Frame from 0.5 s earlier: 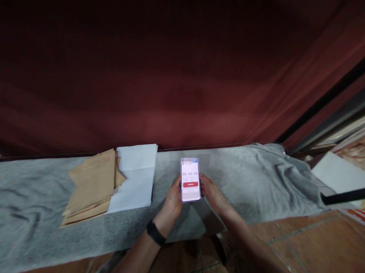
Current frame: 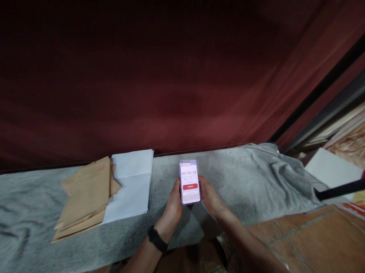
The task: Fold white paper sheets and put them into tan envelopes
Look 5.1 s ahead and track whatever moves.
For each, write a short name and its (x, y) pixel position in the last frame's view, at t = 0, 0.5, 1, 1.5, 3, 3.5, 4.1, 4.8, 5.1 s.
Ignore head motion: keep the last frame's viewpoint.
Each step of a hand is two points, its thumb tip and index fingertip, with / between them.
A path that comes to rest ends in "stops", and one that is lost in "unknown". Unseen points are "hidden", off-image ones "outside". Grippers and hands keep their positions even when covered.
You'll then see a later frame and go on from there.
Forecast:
purple-cased smartphone: (189, 183) (190, 184) (190, 185) (190, 185) hidden (257, 177) stops
white paper sheet: (129, 184) (129, 184) (129, 184) (129, 184) (132, 182) (135, 171) (192, 187) (193, 192) (190, 194)
left hand: (180, 179)/(186, 179) (184, 181)/(188, 180) (184, 181)/(189, 179) (184, 180)/(189, 180) (144, 189)/(143, 193) (144, 176)/(146, 184) (209, 196)/(209, 197) (198, 196)/(195, 181) (199, 198)/(195, 183)
right hand: (198, 177)/(192, 180) (195, 179)/(193, 181) (192, 186)/(191, 183) (197, 178)/(193, 183) unknown

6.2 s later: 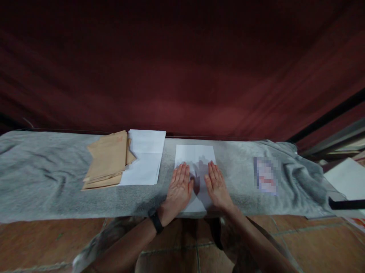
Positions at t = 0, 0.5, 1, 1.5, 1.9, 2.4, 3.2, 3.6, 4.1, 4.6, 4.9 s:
left hand: (189, 182)/(188, 167) (191, 190)/(187, 173) (187, 181)/(184, 167) (195, 165)/(197, 155) (191, 159)/(189, 150) (185, 158)/(181, 149) (192, 171)/(194, 160) (189, 171)/(188, 159) (187, 170)/(185, 158) (190, 170)/(188, 158) (184, 169)/(181, 158)
right hand: (206, 180)/(209, 165) (205, 186)/(207, 171) (213, 177)/(216, 165) (196, 161)/(195, 154) (196, 158)/(199, 150) (205, 159)/(210, 151) (196, 167)/(197, 157) (202, 167)/(205, 156) (206, 168)/(209, 157) (200, 171)/(202, 160) (204, 171)/(208, 160)

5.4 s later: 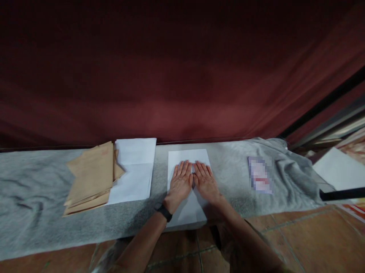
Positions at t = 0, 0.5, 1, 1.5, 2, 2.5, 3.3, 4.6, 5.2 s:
left hand: (190, 175)/(191, 164) (186, 164)/(188, 155) (183, 165)/(180, 155) (192, 188)/(192, 175) (188, 199)/(185, 182) (193, 214)/(194, 193) (194, 208)/(196, 193) (186, 189)/(186, 176) (183, 184)/(175, 172)
right hand: (196, 176)/(194, 165) (191, 164)/(190, 156) (196, 166)/(200, 157) (199, 181)/(198, 169) (200, 195)/(200, 180) (206, 192)/(206, 178) (195, 190)/(194, 176) (195, 189)/(194, 176) (204, 180)/(206, 169)

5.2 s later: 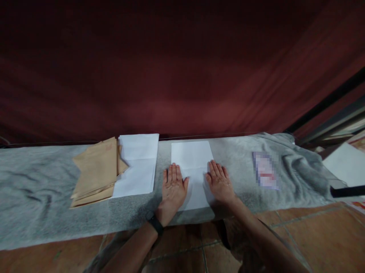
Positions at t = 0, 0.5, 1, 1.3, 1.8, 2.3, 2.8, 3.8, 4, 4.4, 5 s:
left hand: (186, 178)/(178, 167) (192, 165)/(193, 156) (190, 160)/(191, 151) (189, 158)/(188, 149) (180, 157)/(176, 149) (194, 174)/(195, 160) (188, 177)/(184, 164) (194, 193)/(195, 177) (193, 193)/(194, 177) (188, 191)/(188, 175) (180, 186)/(177, 171)
right hand: (207, 175)/(209, 164) (196, 164)/(195, 156) (193, 160)/(192, 153) (194, 158)/(194, 150) (203, 158)/(209, 149) (196, 170)/(197, 159) (203, 174)/(205, 161) (199, 189)/(198, 174) (200, 189)/(200, 174) (205, 187)/(205, 172) (212, 181)/(214, 167)

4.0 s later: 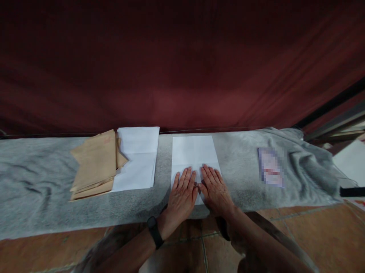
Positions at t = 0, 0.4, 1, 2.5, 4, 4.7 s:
left hand: (194, 188)/(195, 173) (189, 186)/(189, 171) (181, 181)/(178, 166) (191, 158)/(191, 149) (181, 160)/(176, 148) (194, 158)/(195, 148)
right hand: (201, 185)/(201, 169) (206, 183)/(207, 168) (214, 177)/(217, 162) (194, 157)/(194, 150) (210, 156)/(215, 148) (195, 153)/(194, 147)

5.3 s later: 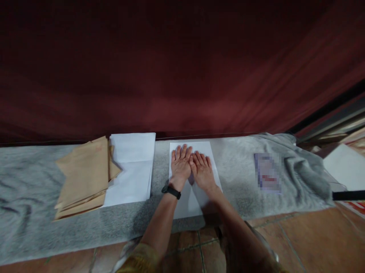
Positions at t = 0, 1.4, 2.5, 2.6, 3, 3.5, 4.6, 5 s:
left hand: (190, 158)/(191, 148) (193, 178)/(191, 164) (190, 187)/(187, 171) (192, 190)/(191, 174) (194, 193)/(193, 177) (188, 188)/(185, 172) (193, 192)/(191, 175) (189, 187)/(185, 171)
right hand: (193, 163)/(192, 155) (203, 177)/(206, 163) (205, 181)/(208, 165) (202, 184)/(204, 168) (200, 187)/(201, 172) (207, 182)/(209, 167) (200, 186)/(201, 172) (205, 181)/(208, 167)

